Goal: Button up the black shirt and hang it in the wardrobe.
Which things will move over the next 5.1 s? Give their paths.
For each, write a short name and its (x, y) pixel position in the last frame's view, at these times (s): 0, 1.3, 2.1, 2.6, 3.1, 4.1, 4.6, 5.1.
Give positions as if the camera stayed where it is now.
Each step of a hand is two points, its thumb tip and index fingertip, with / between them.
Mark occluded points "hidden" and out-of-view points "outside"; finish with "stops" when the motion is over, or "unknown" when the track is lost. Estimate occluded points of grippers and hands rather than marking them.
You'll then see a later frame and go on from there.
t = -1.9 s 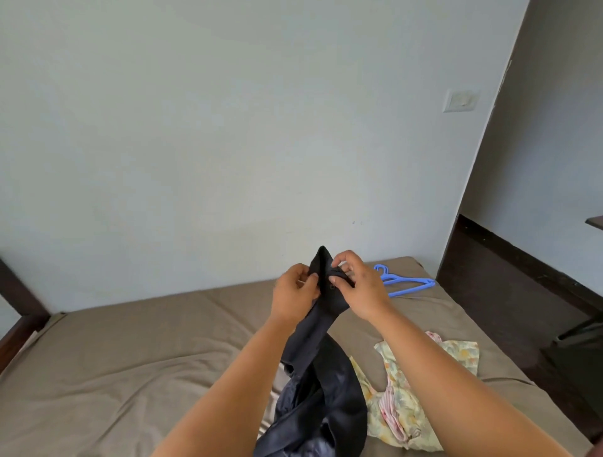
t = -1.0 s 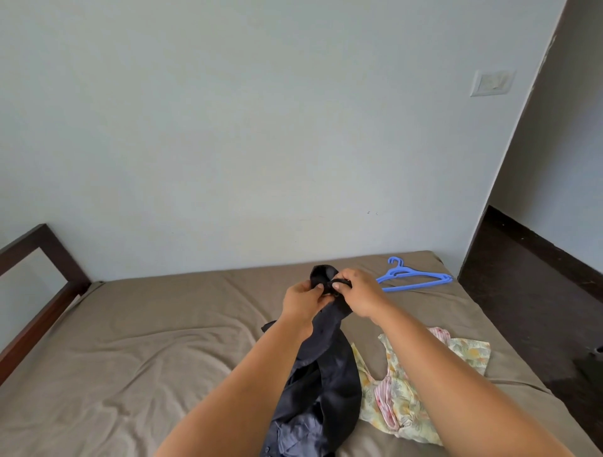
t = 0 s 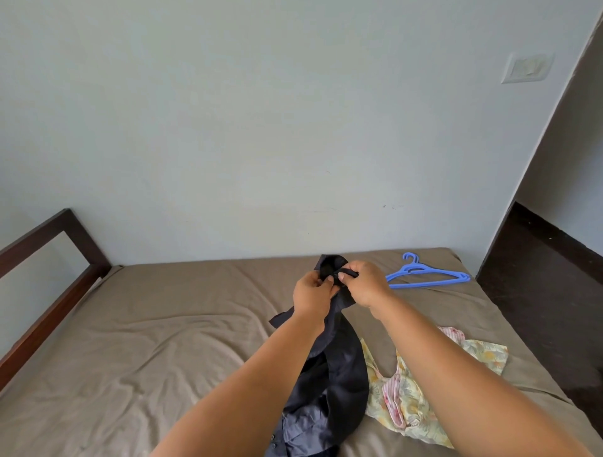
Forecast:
black button-up shirt: (329, 365) (327, 361) (324, 372) (325, 378) (325, 379) (323, 376) (320, 377) (316, 381)
left hand: (330, 280)/(334, 279) (329, 283)/(329, 280) (324, 298)/(323, 298) (320, 303)/(319, 301) (321, 300)/(319, 303) (316, 296)/(316, 299) (297, 295)/(302, 294) (297, 303)/(297, 303)
right hand: (341, 271)/(339, 270) (334, 276)/(329, 280) (330, 292)/(328, 290) (331, 299)/(328, 297) (327, 296)/(330, 295) (323, 292)/(320, 290) (319, 292)/(318, 288) (314, 302)/(313, 297)

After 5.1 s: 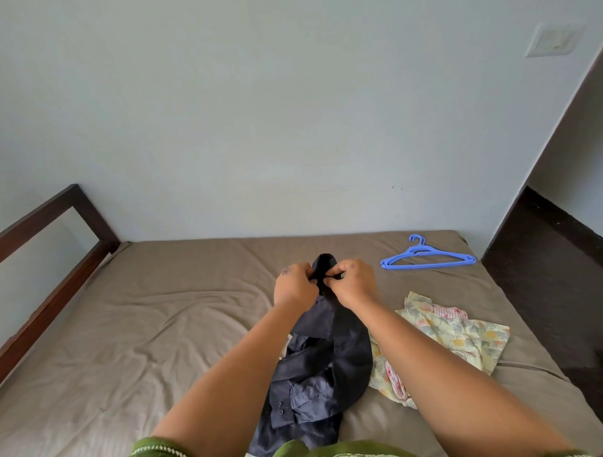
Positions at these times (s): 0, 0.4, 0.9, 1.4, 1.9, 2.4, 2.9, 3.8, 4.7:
black button-up shirt: (327, 353) (326, 358) (325, 357) (320, 359) (316, 349) (309, 330) (307, 332) (320, 346) (320, 346)
left hand: (309, 279)/(309, 279) (312, 277)/(316, 268) (299, 269)/(302, 265) (287, 262)/(291, 257) (284, 236)/(289, 241) (270, 237)/(273, 235) (290, 233)/(296, 240) (336, 285)/(335, 277) (360, 276)/(356, 267)
right hand: (326, 278)/(325, 274) (325, 279)/(311, 254) (314, 265)/(305, 261) (307, 260)/(300, 258) (298, 241)/(294, 239) (276, 228)/(269, 230) (300, 237)/(306, 223) (367, 300)/(360, 296) (393, 263)/(391, 260)

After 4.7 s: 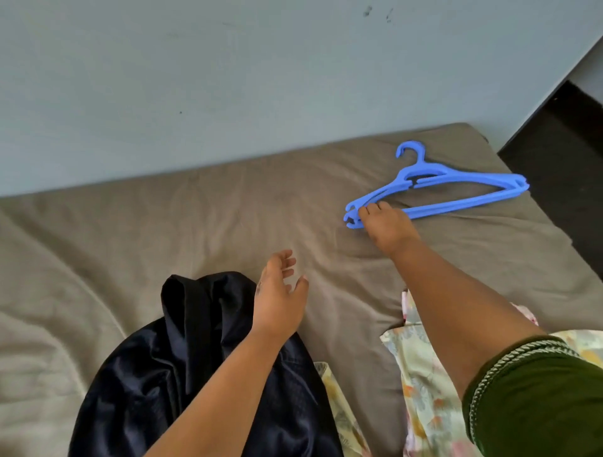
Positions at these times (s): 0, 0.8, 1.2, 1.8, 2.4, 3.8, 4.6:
black button-up shirt: (188, 377) (188, 377) (188, 377) (225, 440) hidden hidden hidden
blue plastic hanger: (429, 179) outside (84, 355) (77, 278) hidden hidden hidden
left hand: (303, 276)/(292, 251) outside outside (177, 333)/(166, 343) unknown
right hand: (373, 216)/(367, 208) outside/(62, 415) (128, 327)/(136, 310) (117, 263)/(130, 263) unknown

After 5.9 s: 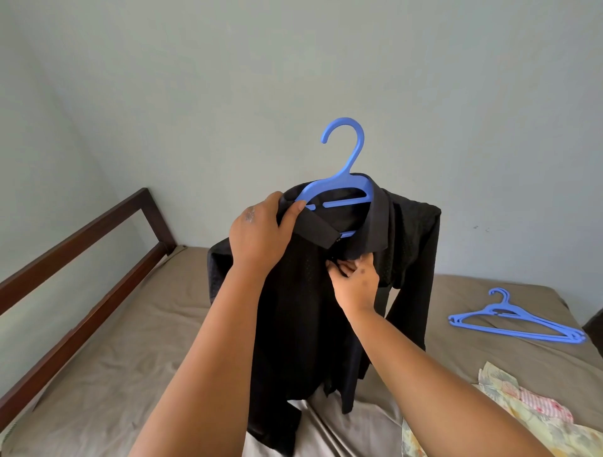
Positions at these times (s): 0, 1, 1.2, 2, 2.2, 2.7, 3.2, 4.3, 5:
black button-up shirt: (316, 311) (317, 296) (312, 300) (305, 306) (304, 307) (309, 312) (296, 333) (299, 331) (303, 328)
blue plastic hanger: (337, 196) (326, 181) (320, 186) (314, 189) (316, 187) (321, 192) (288, 225) (302, 224) (316, 222)
left hand: (299, 198)/(278, 215) (285, 189)/(277, 206) (278, 192)/(270, 210) (275, 193)/(263, 213) (276, 192)/(262, 215) (280, 193)/(270, 214) (267, 248)/(265, 239) (301, 260)/(299, 263) (310, 252)/(308, 263)
right hand: (328, 266)/(346, 254) (330, 259)/(334, 258) (338, 264)/(340, 256) (329, 272)/(323, 263) (316, 272)/(325, 254) (307, 265)/(316, 257) (302, 274)/(311, 278) (306, 266)/(323, 243) (305, 260)/(329, 242)

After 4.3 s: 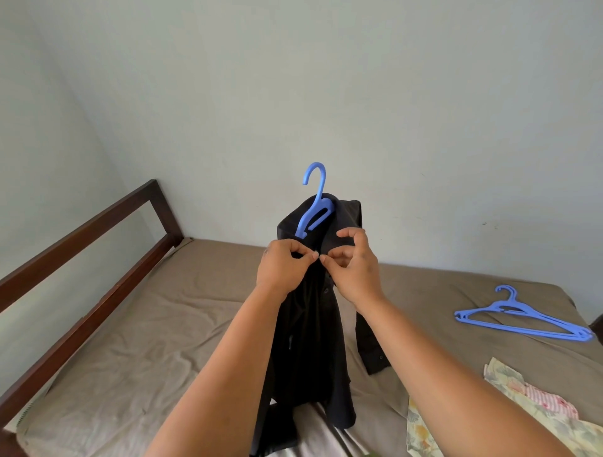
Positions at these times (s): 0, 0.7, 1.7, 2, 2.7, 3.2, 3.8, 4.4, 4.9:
black button-up shirt: (313, 320) (317, 317) (324, 280) (342, 280) (342, 263) (333, 277) (495, 423) hidden hidden
blue plastic hanger: (317, 215) (331, 213) (343, 175) (335, 156) (323, 135) (352, 149) outside hidden hidden
left hand: (316, 251)/(313, 254) (324, 243)/(322, 254) (283, 193)/(276, 153) (295, 190)/(261, 156) (313, 109)/(310, 114) (359, 153)/(345, 105) (541, 308)/(476, 285) unknown
right hand: (320, 257)/(338, 234) (319, 251)/(344, 233) (389, 194)/(382, 192) (392, 160)/(386, 156) (415, 149)/(426, 136) (400, 172)/(416, 178) outside unknown

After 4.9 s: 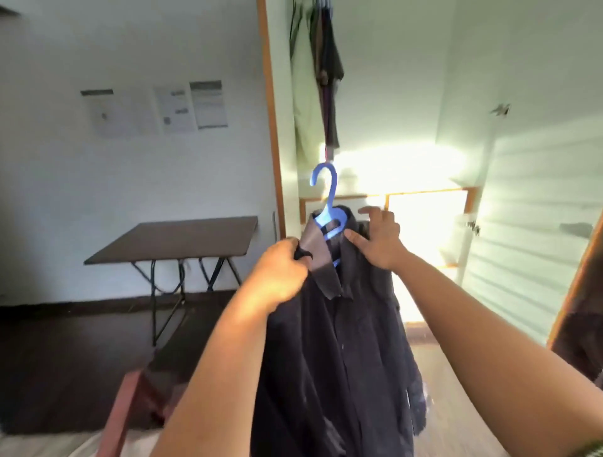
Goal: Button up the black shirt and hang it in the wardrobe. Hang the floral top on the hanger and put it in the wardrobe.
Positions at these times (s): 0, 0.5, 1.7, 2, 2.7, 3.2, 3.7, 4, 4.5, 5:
black button-up shirt: (339, 349) (363, 189) (346, 100) (339, 91) (335, 81) (334, 90) (355, 93) (359, 98) hidden hidden
blue plastic hanger: (331, 221) (376, 114) (354, 43) (351, 36) (345, 20) (354, 30) (360, 36) (360, 36) hidden hidden
left hand: (306, 256)/(307, 259) (364, 136)/(365, 134) unknown
right hand: (347, 231)/(361, 212) (378, 141)/(374, 132) (345, 56)/(345, 52) (347, 44)/(344, 42) (340, 24)/(336, 21) (341, 41)/(340, 34) (335, 81)/(339, 71) (332, 112)/(336, 98) (328, 177)/(321, 157) (340, 315)/(320, 301)

